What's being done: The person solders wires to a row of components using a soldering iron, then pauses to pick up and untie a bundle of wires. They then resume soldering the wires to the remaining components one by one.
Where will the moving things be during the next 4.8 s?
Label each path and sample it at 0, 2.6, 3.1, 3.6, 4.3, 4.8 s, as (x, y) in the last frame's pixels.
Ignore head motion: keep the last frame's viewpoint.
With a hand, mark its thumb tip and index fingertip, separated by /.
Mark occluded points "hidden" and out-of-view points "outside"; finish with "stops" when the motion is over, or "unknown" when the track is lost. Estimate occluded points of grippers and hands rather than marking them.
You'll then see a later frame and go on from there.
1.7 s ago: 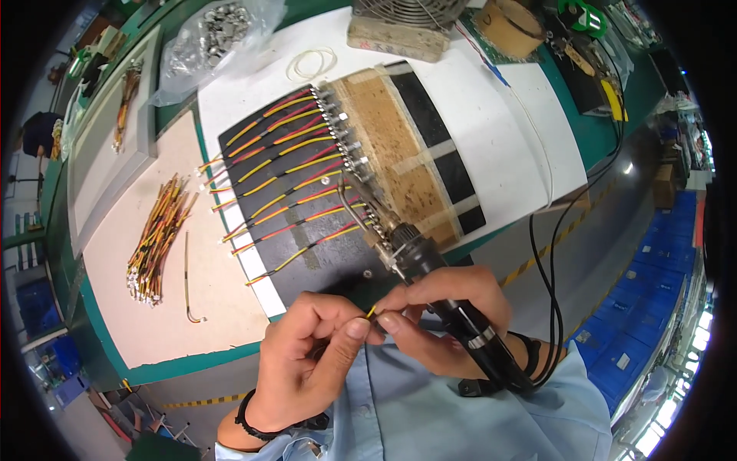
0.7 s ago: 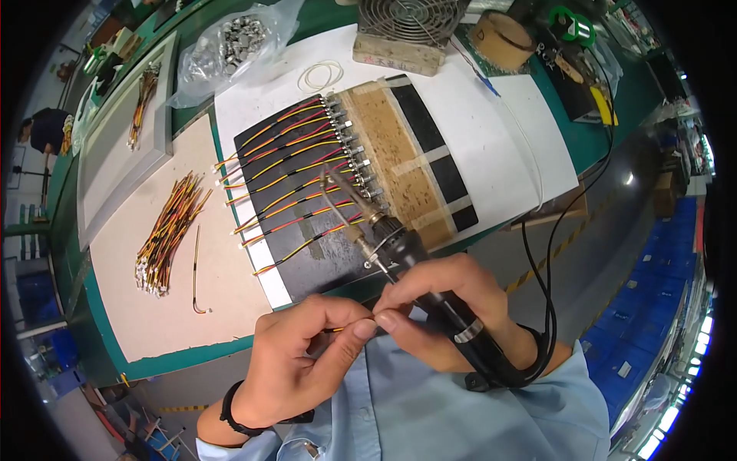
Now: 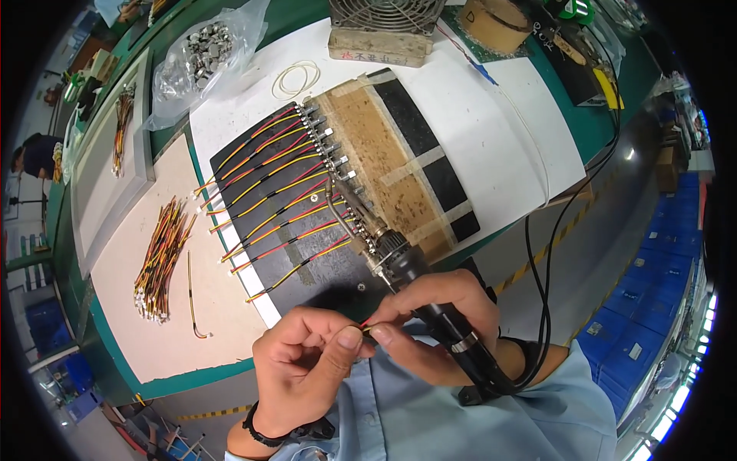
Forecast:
black soldering iron with solder feed tube: (410, 277) (470, 310) (468, 312) (466, 309) (472, 318) (464, 314)
red and yellow wire pair: (359, 328) hidden (358, 249) (358, 250) (360, 254) (361, 256)
right hand: (381, 333)/(398, 295) (466, 348)/(488, 303) (467, 372)/(483, 307) (468, 372)/(486, 305) (474, 378)/(487, 314) (465, 371)/(476, 309)

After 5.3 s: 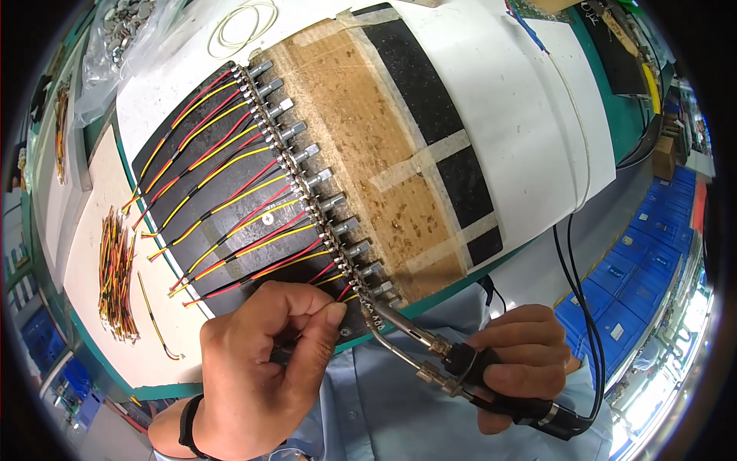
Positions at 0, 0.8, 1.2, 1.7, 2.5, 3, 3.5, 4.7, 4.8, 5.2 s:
black soldering iron with solder feed tube: (474, 369) (508, 225) (529, 217) (555, 275) (402, 387) (404, 354) (405, 399) (419, 385) (424, 356) (436, 318)
red and yellow wire pair: (344, 297) (342, 280) (279, 304) stops
red and yellow wire pair: (152, 318) (152, 318) (152, 318) (135, 320) (355, 407) (360, 391) (369, 415) (366, 414) (364, 387) (351, 366)
left hand: (332, 314)/(317, 312) (327, 308)/(316, 306) (135, 316)/(123, 306) (120, 315)/(118, 313) (348, 426)/(343, 415) (349, 413)/(349, 403) (368, 436)/(369, 432) (363, 429)/(365, 409) (353, 404)/(347, 396) (345, 391)/(335, 380)
right hand: (473, 429)/(492, 370) (440, 333)/(525, 237) (513, 305)/(540, 206) (511, 378)/(573, 265) (371, 424)/(396, 422) (379, 408)/(398, 390) (383, 425)/(385, 445) (383, 421)/(402, 404) (381, 402)/(396, 390) (395, 377)/(405, 369)

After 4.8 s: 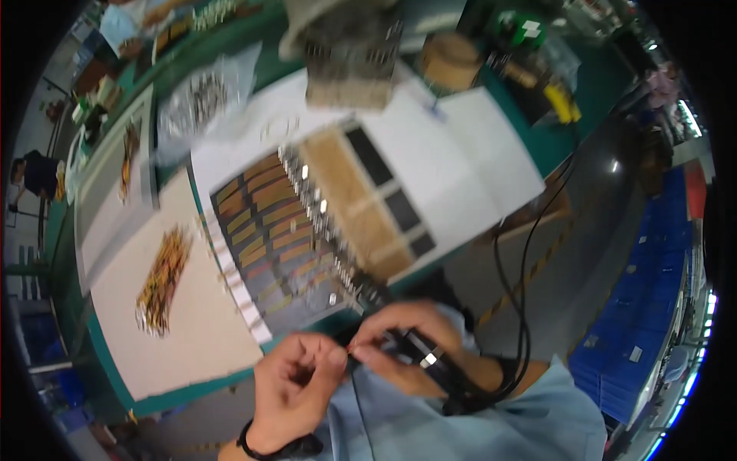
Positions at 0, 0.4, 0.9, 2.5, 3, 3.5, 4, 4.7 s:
black soldering iron with solder feed tube: (382, 309) (392, 291) (381, 298) (433, 322) (446, 326) (429, 325) (395, 292) (414, 298)
red and yellow wire pair: (348, 354) (339, 340) (343, 341) hidden (341, 300) stops
left hand: (337, 357)/(333, 355) (331, 343)/(325, 342) (331, 340)/(329, 343) unknown
right hand: (358, 355)/(365, 334) (369, 340)/(373, 326) (363, 349)/(371, 316) (429, 358)/(441, 316) (454, 377)/(459, 325) (427, 366)/(437, 321) (363, 342)/(374, 305) (380, 352)/(401, 315)

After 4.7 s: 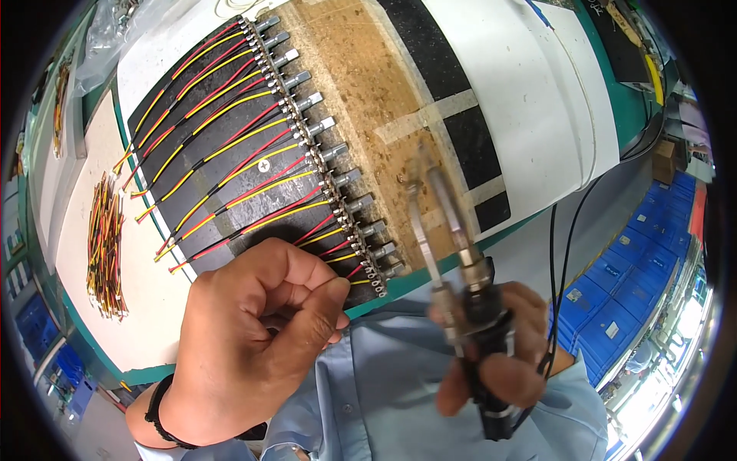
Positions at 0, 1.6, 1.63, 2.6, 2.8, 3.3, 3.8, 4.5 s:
black soldering iron with solder feed tube: (486, 320) (502, 360) (501, 360) (492, 361) (489, 360) (560, 135) (533, 113) (536, 105)
red and yellow wire pair: (351, 279) (354, 279) (354, 279) (359, 282) (360, 282) hidden hidden (285, 307)
right hand: (419, 393)/(469, 362) (495, 436)/(517, 364) (494, 435)/(517, 364) (480, 412)/(508, 371) (480, 413)/(507, 368) (549, 188)/(561, 112) (520, 152)/(533, 92) (538, 148)/(543, 98)

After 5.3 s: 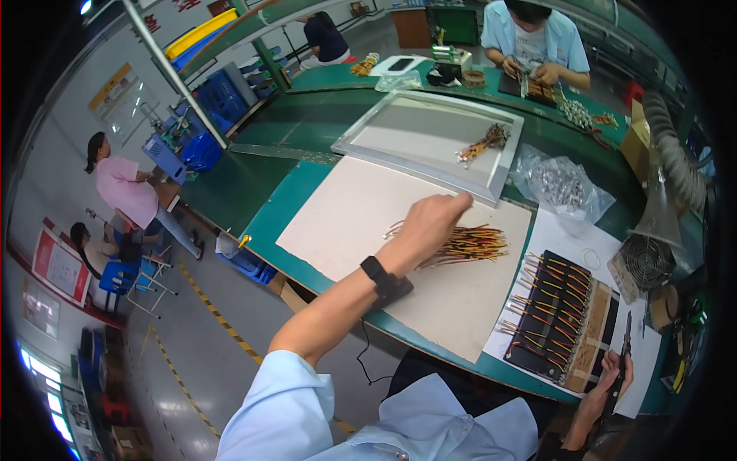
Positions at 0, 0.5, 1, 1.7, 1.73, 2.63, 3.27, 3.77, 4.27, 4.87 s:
black soldering iron with solder feed tube: (623, 357) (591, 382) (565, 387) (573, 393) (573, 393) (584, 421) (564, 430) (568, 431) stops
red and yellow wire pair: hidden (535, 323) (536, 399) (542, 400) (542, 399) (551, 376) (548, 377) hidden hidden (547, 377)
left hand: (459, 215)/(462, 207) (526, 317)/(521, 322) (532, 389)/(525, 399) (532, 401)/(529, 397) (532, 401)/(529, 397) (550, 372)/(543, 374) (545, 376)/(541, 376) unknown
right hand: (617, 370)/(626, 354) (569, 381)/(583, 362) (536, 406)/(561, 394) (538, 410)/(569, 396) (537, 410)/(569, 397) (557, 434)/(579, 421) (553, 452)/(573, 428) (561, 451)/(573, 432) (564, 453)/(573, 435) (567, 453)/(577, 435)

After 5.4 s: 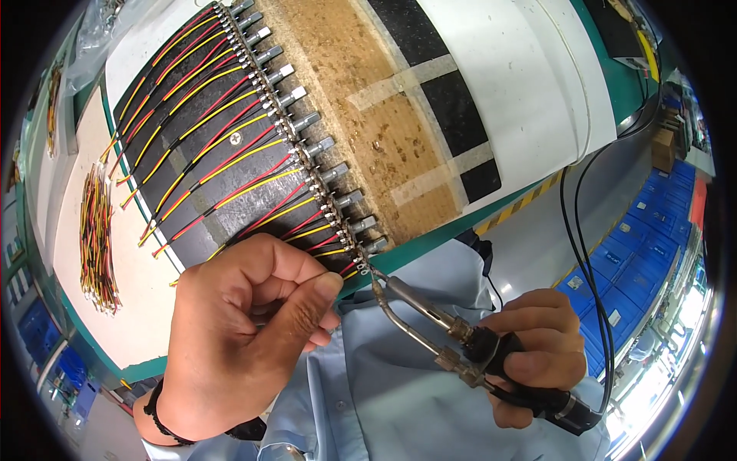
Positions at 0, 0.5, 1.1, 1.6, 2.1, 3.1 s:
black soldering iron with solder feed tube: (495, 354) (486, 351) (481, 347) (495, 347) (506, 351) (482, 352)

